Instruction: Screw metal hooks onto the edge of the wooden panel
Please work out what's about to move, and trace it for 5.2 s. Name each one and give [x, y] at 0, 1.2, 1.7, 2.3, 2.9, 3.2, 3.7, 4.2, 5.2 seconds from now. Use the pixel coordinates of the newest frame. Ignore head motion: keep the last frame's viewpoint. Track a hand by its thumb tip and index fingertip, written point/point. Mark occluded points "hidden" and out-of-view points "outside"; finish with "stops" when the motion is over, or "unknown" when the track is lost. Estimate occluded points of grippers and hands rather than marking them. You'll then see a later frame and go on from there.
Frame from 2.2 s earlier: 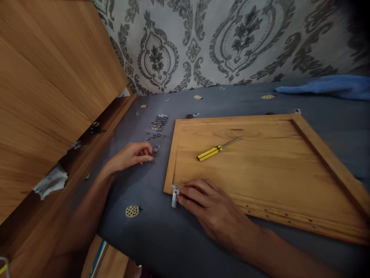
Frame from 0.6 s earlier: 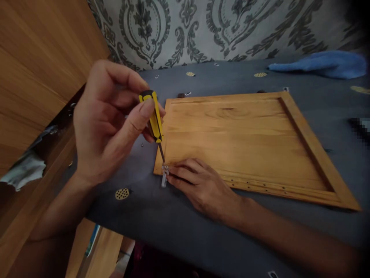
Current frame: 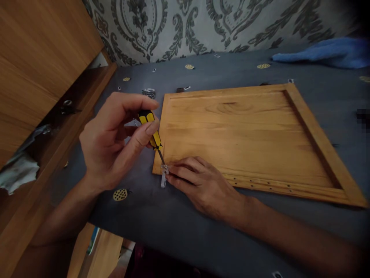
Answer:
yellow and black screwdriver: [154, 135] hidden [163, 140] [167, 140] [166, 140] [164, 139] [164, 138] [163, 137] hidden

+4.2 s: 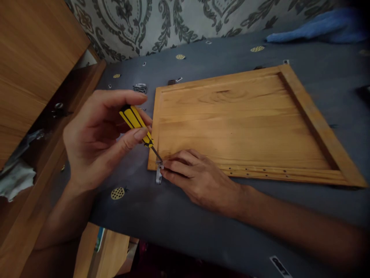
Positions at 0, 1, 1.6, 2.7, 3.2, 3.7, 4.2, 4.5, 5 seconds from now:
yellow and black screwdriver: [142, 131] hidden [151, 165] [151, 165] [108, 125] [131, 143] [133, 145] stops

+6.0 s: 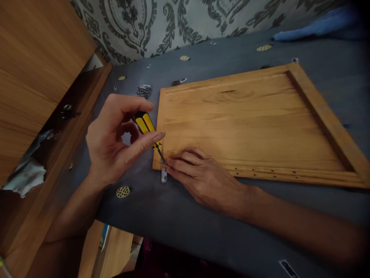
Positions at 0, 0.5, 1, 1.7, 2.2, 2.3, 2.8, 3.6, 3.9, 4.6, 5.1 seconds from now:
left hand: [163, 136]/[158, 101] [162, 138]/[156, 99] [163, 143]/[159, 101] [158, 141]/[158, 106] [155, 146]/[164, 105] [154, 143]/[162, 103] [157, 142]/[162, 104] [158, 151]/[163, 110] [157, 151]/[162, 110] [158, 153]/[169, 116] [156, 150]/[163, 108]

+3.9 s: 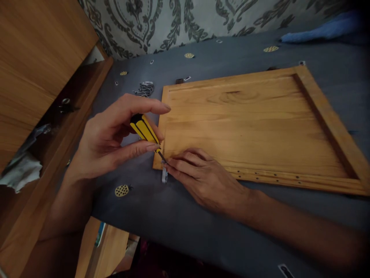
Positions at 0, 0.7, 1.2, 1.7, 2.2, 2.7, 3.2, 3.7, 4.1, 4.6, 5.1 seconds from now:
yellow and black screwdriver: [149, 136] [150, 137] [152, 134] [137, 118] [178, 135] [180, 135] [180, 135] [180, 135] [180, 135] [180, 135] [177, 137]
left hand: [160, 151]/[170, 108] [162, 153]/[177, 114] [160, 150]/[170, 106] [154, 128]/[148, 88] [176, 134]/[169, 133] [169, 192]/[180, 158] [167, 184]/[180, 157] [168, 183]/[179, 155] [167, 184]/[180, 154] [167, 172]/[176, 149] [166, 139]/[163, 138]

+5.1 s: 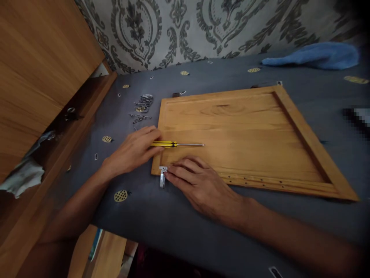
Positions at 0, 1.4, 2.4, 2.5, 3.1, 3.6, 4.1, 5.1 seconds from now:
yellow and black screwdriver: [173, 144] [146, 146] [151, 147] stops
left hand: [164, 146]/[161, 145] [150, 146]/[149, 138] [160, 156]/[165, 124] [158, 154]/[164, 123] [156, 153]/[162, 122] [157, 153]/[162, 120] [157, 153]/[162, 118] [156, 156]/[162, 123]

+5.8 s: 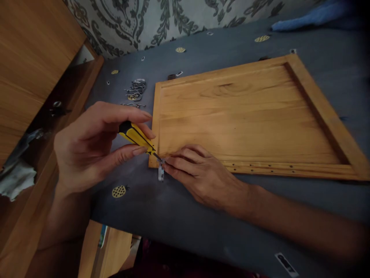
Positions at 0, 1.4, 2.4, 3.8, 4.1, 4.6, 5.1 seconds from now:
yellow and black screwdriver: [142, 140] [131, 135] [140, 140] [140, 139] [142, 140] [146, 142] [147, 141]
left hand: [147, 151]/[148, 113] [140, 143]/[131, 101] [151, 150]/[145, 109] [146, 147]/[140, 111] [148, 150]/[140, 113] [156, 153]/[153, 114] [150, 149]/[147, 111]

